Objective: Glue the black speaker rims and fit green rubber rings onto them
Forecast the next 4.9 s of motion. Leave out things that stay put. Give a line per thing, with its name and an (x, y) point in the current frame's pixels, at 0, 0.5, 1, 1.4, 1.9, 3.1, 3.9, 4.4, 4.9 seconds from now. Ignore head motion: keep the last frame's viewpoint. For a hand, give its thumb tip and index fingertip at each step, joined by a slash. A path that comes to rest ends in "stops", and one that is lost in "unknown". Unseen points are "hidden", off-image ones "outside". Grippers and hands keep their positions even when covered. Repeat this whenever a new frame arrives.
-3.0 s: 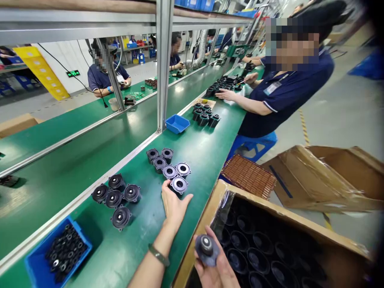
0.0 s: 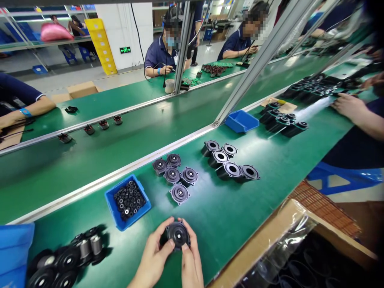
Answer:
black rotor with round end cap: (178, 235) (177, 234) (179, 233) (200, 208) (201, 197) stops
black flanged housing: (175, 236) (175, 235) (177, 235) (198, 209) (199, 199) stops
black rotor with round end cap: hidden hidden hidden hidden (92, 256) hidden (233, 258) (286, 238) (309, 226)
small black bearing ring: hidden hidden hidden hidden hidden hidden (219, 254) (277, 229) (304, 215)
left hand: (175, 240)/(173, 219) (179, 249)/(175, 221) (179, 253)/(176, 221) (177, 265)/(174, 222) (73, 266)/(94, 236) (119, 200)/(123, 199) (219, 252)/(232, 247) (279, 230)/(281, 226) (241, 180)/(254, 159)
right hand: (184, 238)/(182, 221) (188, 237)/(182, 221) (186, 268)/(187, 251) (193, 219)/(209, 202) (92, 259)/(93, 240) unknown

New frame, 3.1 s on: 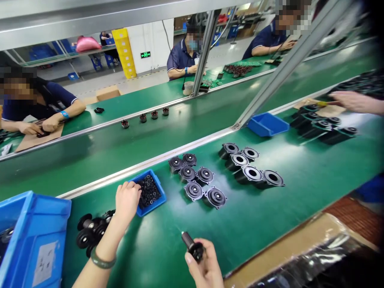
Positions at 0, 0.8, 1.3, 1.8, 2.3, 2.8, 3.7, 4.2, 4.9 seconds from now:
black rotor with round end cap: hidden (245, 247) (304, 238) (338, 235) (311, 232) (224, 246) (191, 248) (183, 242) (182, 243)
black flanged housing: (251, 175) (251, 175) (251, 175) (251, 172) (243, 210) (197, 231) (180, 240) (181, 243) (180, 247)
small black bearing ring: hidden (231, 238) (292, 225) (333, 223) (297, 220) hidden hidden hidden hidden
left hand: (139, 189)/(142, 189) (231, 237)/(244, 234) (295, 226)/(298, 224) (261, 184)/(278, 164) (251, 222)/(289, 199) (204, 239)/(226, 229) (189, 260)/(192, 234) (174, 238)/(177, 228) (181, 231)/(178, 230)

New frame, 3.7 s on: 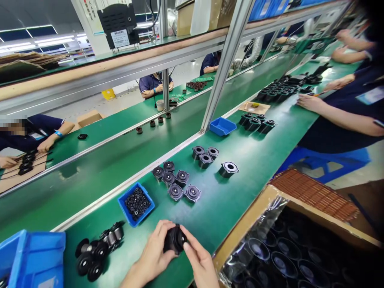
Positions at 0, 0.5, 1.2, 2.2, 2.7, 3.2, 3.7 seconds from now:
left hand: (178, 250)/(177, 228) (165, 238)/(168, 229) (169, 228)/(169, 230) (169, 235)/(170, 229) (166, 231)/(168, 224) (180, 258)/(171, 225) (178, 251)/(170, 228)
right hand: (183, 242)/(180, 228) (180, 240)/(176, 230) (179, 232)/(174, 231) (179, 241)/(175, 230) (179, 237)/(177, 225) (181, 238)/(171, 224) (177, 256)/(180, 243)

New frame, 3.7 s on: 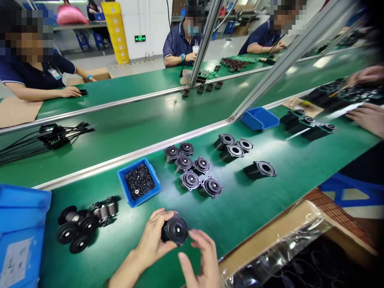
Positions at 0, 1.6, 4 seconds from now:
black flanged housing: (225, 141) (232, 138) hidden
black flanged housing: (262, 170) (238, 152) hidden
black housing with fitted cap: (187, 149) hidden (230, 134)
black housing with fitted cap: (184, 163) hidden (227, 147)
left hand: (180, 243)/(175, 216) (224, 155)/(242, 131) (225, 161)/(234, 133)
right hand: (181, 254)/(185, 237) (232, 163)/(243, 143) unknown

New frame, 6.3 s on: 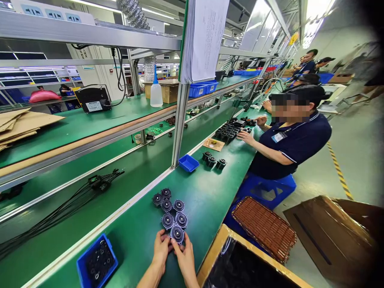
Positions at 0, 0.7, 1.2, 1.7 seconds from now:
black rotor with round end cap: (181, 219) (183, 214) (198, 185) (194, 192)
black flanged housing: (181, 221) (183, 215) (198, 186) (193, 194)
black rotor with round end cap: (177, 234) hidden hidden (196, 202)
black flanged housing: (176, 236) hidden hidden (195, 203)
black housing with fitted cap: (166, 194) (169, 189) (185, 171) (173, 181)
black housing with fitted cap: (166, 206) (169, 201) (186, 180) (177, 189)
black housing with fitted cap: (179, 206) (180, 203) (195, 178) (188, 185)
black housing with fitted cap: (167, 221) (170, 218) (191, 191) (186, 196)
left hand: (173, 233)/(167, 228) (169, 217)/(175, 195) (184, 192)/(189, 173) (94, 233)/(94, 210)
right hand: (174, 240)/(182, 231) (172, 227)/(172, 210) (193, 197)/(192, 185) outside/(136, 264)

